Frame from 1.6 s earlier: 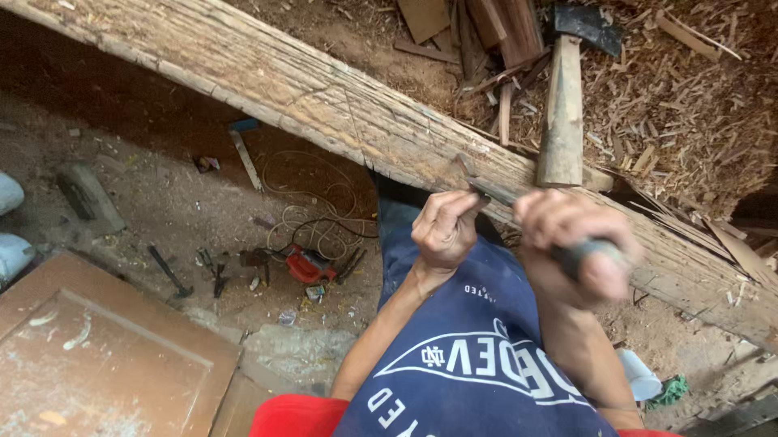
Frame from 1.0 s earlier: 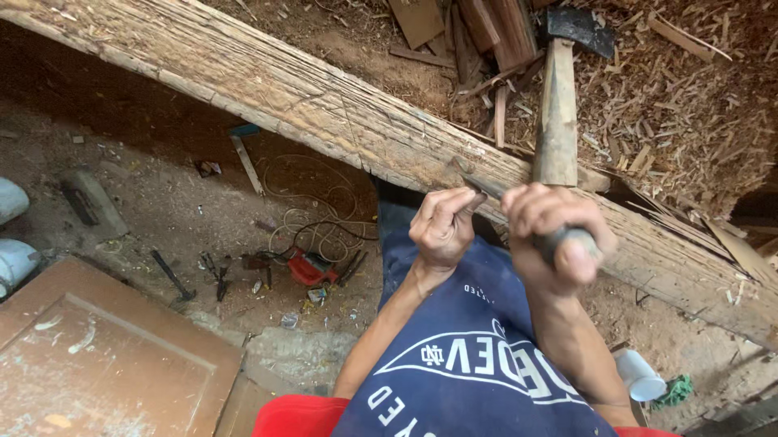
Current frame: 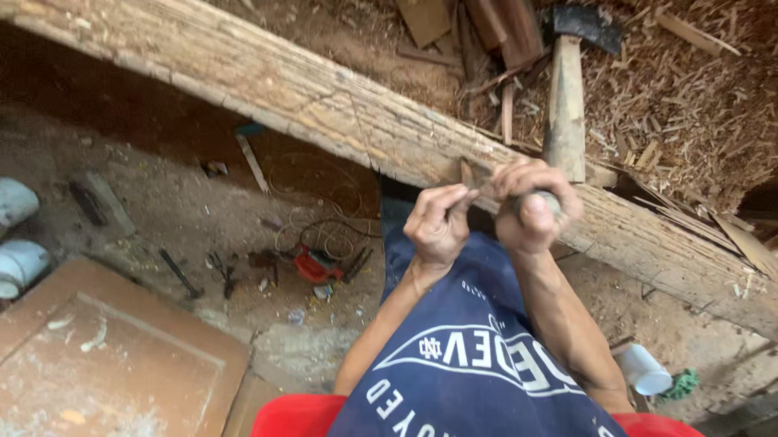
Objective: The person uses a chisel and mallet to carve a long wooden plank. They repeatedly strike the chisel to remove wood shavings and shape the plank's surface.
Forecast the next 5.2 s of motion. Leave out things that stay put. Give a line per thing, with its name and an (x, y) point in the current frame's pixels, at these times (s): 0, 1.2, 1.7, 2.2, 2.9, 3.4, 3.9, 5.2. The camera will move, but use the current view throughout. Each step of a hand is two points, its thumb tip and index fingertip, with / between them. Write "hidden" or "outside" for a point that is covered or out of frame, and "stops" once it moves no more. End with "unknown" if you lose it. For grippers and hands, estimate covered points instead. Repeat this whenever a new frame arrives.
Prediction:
wide-bladed chisel with dark handle: (513, 194) (526, 219) (525, 226) (510, 198) (530, 223) (539, 227) (527, 198) (520, 204)
left hand: (472, 191)/(460, 190) (475, 199)/(476, 200) (479, 195)/(474, 196) (475, 197)/(473, 196) (480, 198)/(484, 194) (479, 195)/(481, 194) stops
right hand: (534, 202)/(519, 190) (541, 233)/(520, 217) (548, 258)/(522, 236) (522, 211)/(507, 193) (548, 271)/(527, 249) (569, 276)/(542, 250) (551, 232)/(525, 216) (535, 241)/(512, 224)

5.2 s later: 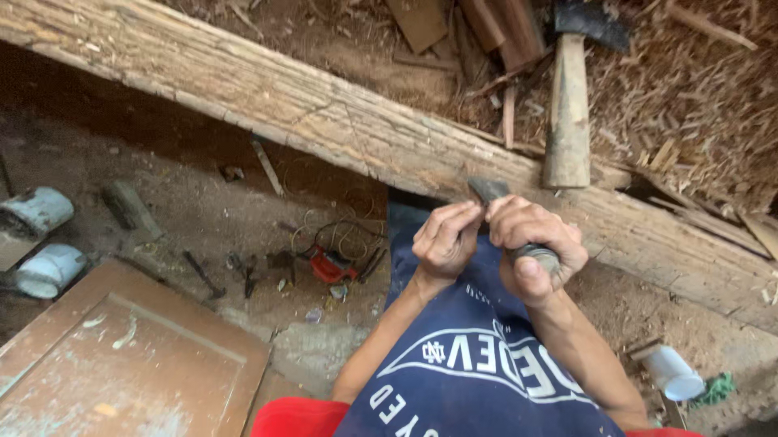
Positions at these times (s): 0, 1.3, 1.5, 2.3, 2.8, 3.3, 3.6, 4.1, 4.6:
wide-bladed chisel with dark handle: (511, 222) (568, 256) (536, 242) (526, 218) (510, 197) (532, 242) (524, 230) (510, 237) (511, 247)
left hand: (479, 208)/(474, 209) (477, 208)/(469, 221) (473, 210)/(469, 224) (477, 208)/(470, 220) (481, 212)/(478, 215) (491, 219)/(484, 212) (483, 214)/(475, 212) (481, 218)/(472, 215) (483, 224)/(485, 217)
right hand: (524, 261)/(505, 241) (628, 322)/(588, 282) (583, 303)/(551, 269) (555, 260)/(531, 236) (539, 219)/(521, 204) (558, 297)/(534, 268) (555, 274)/(529, 249) (536, 275)/(523, 240) (517, 285)/(518, 251)

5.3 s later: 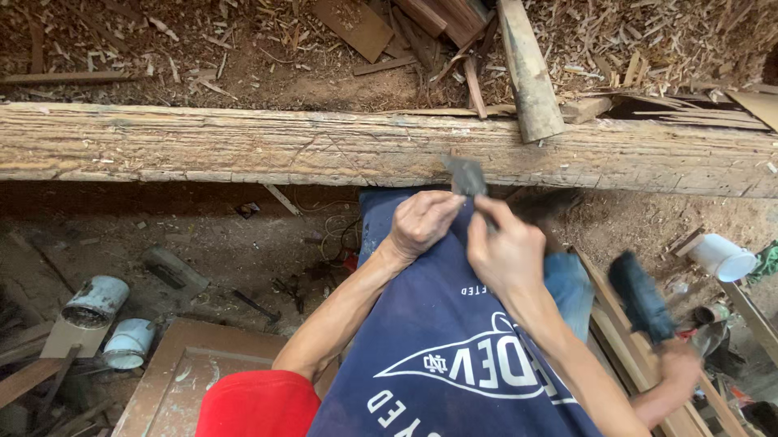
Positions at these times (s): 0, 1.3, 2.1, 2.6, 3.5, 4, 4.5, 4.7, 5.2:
wide-bladed chisel with dark handle: (477, 200) (491, 201) (461, 205) (545, 170) (498, 192) (512, 191) (455, 204) (463, 224) (430, 220)
flat reddish-brown wood strip: (450, 67) (450, 67) (450, 64) (398, 158) (458, 191) (397, 180) (401, 176) stops
left hand: (459, 202)/(458, 196) (347, 136)/(343, 128) (443, 78)/(439, 62) (382, 149)/(363, 128) (456, 201)/(450, 195) (387, 194)/(373, 188) (420, 197)/(407, 197) (418, 191)/(406, 192) (415, 193)/(405, 195)
right hand: (478, 216)/(480, 202) (504, 225)/(490, 212) (460, 228)/(447, 202) (518, 176)/(525, 171) (460, 205)/(467, 193) (518, 170)/(531, 147) (466, 217)/(476, 188) (472, 237)/(466, 213) (451, 232)/(455, 221)

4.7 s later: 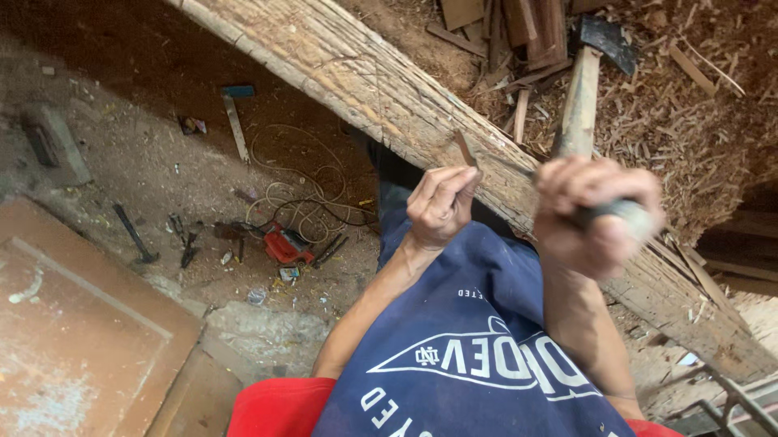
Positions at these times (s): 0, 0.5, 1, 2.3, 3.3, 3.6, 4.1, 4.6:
wide-bladed chisel with dark handle: (590, 209) (548, 194) (608, 206) (552, 185) (532, 168) (534, 205) (523, 194) (537, 186)
right hand: (604, 222)/(591, 201) (577, 211)/(573, 205) (634, 230)/(624, 227) (582, 184)/(577, 188) (541, 183)/(540, 173) (545, 246)/(545, 226) (557, 230)/(534, 216) (569, 206)/(546, 196)

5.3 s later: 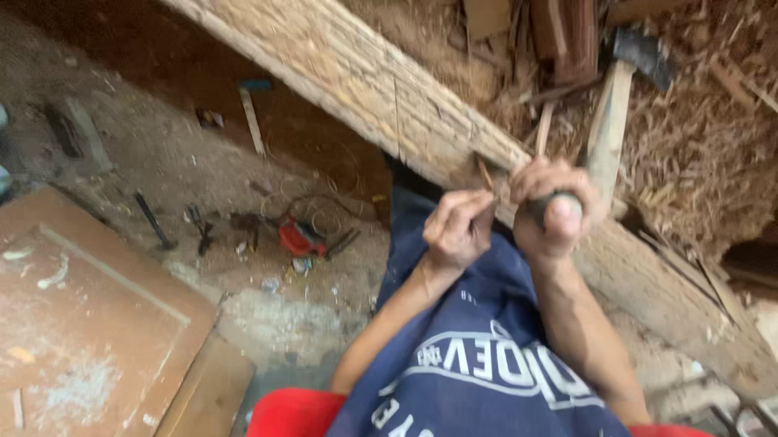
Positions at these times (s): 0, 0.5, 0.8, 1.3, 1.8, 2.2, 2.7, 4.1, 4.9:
wide-bladed chisel with dark handle: (535, 194) (534, 217) (529, 217) (554, 224) (551, 223) (545, 236) (544, 198) (550, 203) (552, 185)
flat reddish-brown wood strip: (485, 175) (481, 178) (485, 185) (485, 179) (490, 175) (488, 184) (495, 179) (495, 184) (436, 152)
left hand: (489, 191)/(486, 188) (484, 199)/(487, 196) (480, 204)/(485, 203) (500, 209)/(494, 202) (496, 205)/(496, 202) (497, 204)/(499, 200) (496, 206)/(500, 203) (490, 200)/(497, 198) (407, 175)/(404, 166)
right hand: (561, 207)/(539, 192) (565, 259)/(535, 239) (524, 221)/(516, 228) (586, 250)/(563, 237) (581, 258)/(555, 242) (573, 281)/(542, 264) (564, 214)/(541, 203) (575, 215)/(549, 206) (581, 197)/(554, 181)

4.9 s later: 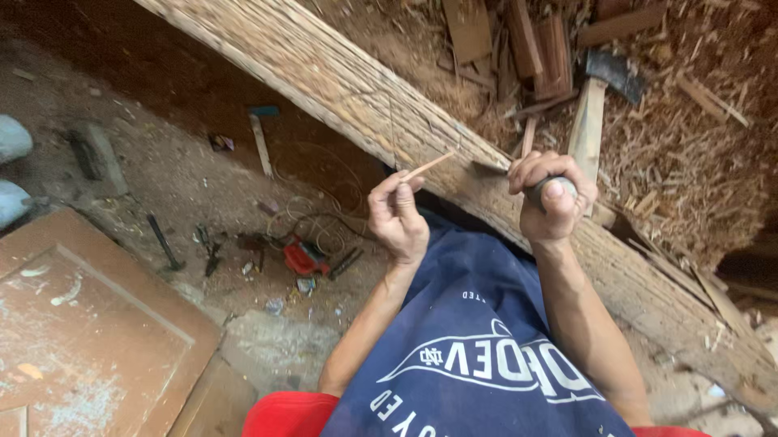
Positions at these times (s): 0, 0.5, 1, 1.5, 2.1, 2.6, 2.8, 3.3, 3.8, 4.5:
wide-bladed chisel with dark handle: (529, 182) (533, 218) (523, 248) (527, 230) (531, 224) (535, 213) (550, 211) (545, 228) (509, 216) (504, 216)
flat reddish-brown wood strip: (429, 165) (350, 49) hidden hidden hidden hidden hidden hidden hidden hidden
pale pinkish wood strip: (529, 136) (529, 136) (529, 136) (511, 155) (481, 118) (449, 171) (453, 182) (461, 173) (462, 174) (461, 181)
left hand: (405, 186)/(402, 178) (352, 88)/(345, 71) (493, 134)/(494, 127) (547, 140)/(531, 124) (496, 100)/(491, 67) (448, 189)/(437, 181) (462, 209)/(450, 205) (465, 197)/(452, 195) (463, 188)/(456, 188) (466, 193)/(457, 192)
right hand: (553, 189)/(532, 180) (561, 216)/(539, 205) (511, 257)/(507, 245) (504, 253)/(505, 240) (520, 244)/(513, 230) (566, 210)/(544, 202) (587, 216)/(563, 204) (609, 267)/(566, 236) (561, 235)/(530, 218) (541, 225)/(516, 211)

